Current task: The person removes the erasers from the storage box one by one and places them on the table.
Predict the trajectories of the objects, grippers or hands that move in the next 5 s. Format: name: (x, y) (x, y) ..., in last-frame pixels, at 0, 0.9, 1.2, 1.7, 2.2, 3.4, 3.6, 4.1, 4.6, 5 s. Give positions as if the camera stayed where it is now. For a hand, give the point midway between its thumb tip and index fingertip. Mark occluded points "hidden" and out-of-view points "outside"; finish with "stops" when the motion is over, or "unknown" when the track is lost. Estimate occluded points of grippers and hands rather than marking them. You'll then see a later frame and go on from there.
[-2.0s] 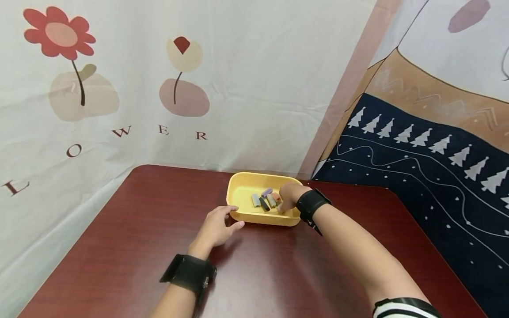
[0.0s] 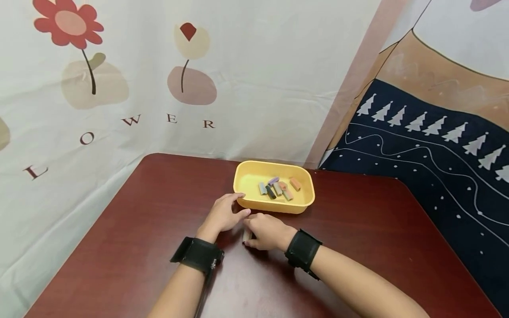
right hand: (246, 239) (245, 241) (245, 239) (270, 201) (282, 187) (283, 189) (283, 189) (285, 191) (287, 191) (280, 198)

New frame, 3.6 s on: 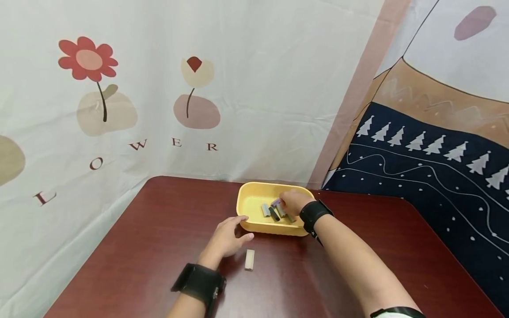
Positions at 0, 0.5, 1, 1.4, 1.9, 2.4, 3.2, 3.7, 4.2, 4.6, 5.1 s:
orange eraser with green stripe: hidden hidden (288, 202) (285, 208) (270, 236) (267, 255) stops
right hand: (286, 208) (288, 210) (290, 210) (282, 218) (268, 247) (265, 263) (263, 266) (268, 255) (284, 226) (288, 208) (286, 206)

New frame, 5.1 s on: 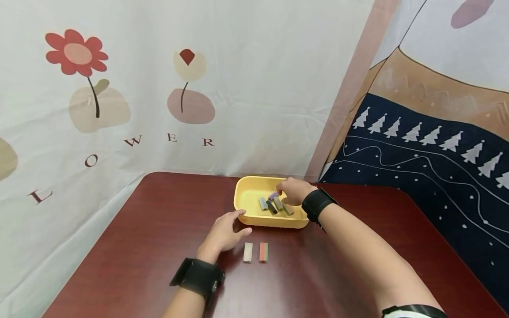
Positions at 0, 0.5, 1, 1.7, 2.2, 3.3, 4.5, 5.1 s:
gray and pale green striped eraser: (278, 203) (278, 203) (278, 203) (277, 204) (277, 204) (281, 218) (276, 249) (275, 251)
right hand: (283, 200) (280, 205) (279, 209) (278, 209) (280, 207) (281, 222) (274, 253) (273, 255)

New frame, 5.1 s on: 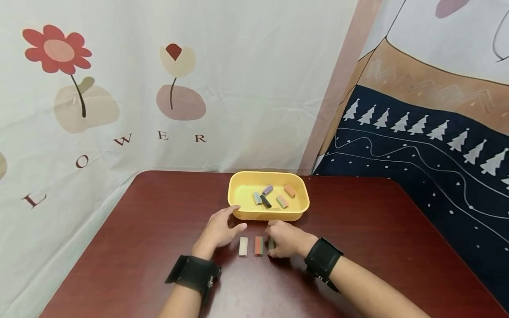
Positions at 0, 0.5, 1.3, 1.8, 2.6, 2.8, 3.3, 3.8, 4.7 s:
right hand: (269, 249) (266, 252) (263, 248) (273, 212) (281, 201) stops

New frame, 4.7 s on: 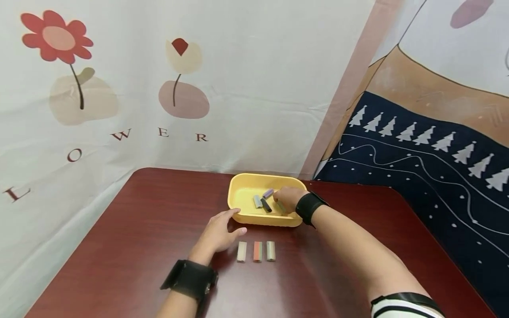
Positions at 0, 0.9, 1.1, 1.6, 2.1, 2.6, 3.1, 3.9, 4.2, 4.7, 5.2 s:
green and pink eraser: (280, 206) (287, 203) (287, 207) (284, 227) (283, 248) stops
right hand: (283, 208) (286, 205) (286, 211) (282, 231) (282, 251) (283, 254) (283, 255) (278, 205) (276, 200) (268, 203) (266, 207)

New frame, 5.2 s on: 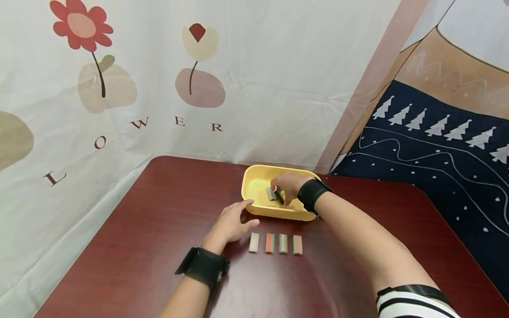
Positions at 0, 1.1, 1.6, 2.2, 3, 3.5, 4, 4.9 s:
black eraser: (279, 197) (280, 195) (282, 190) (295, 201) (311, 225) (312, 242) stops
right hand: (280, 201) (281, 201) (281, 196) (291, 204) (307, 229) (309, 246) stops

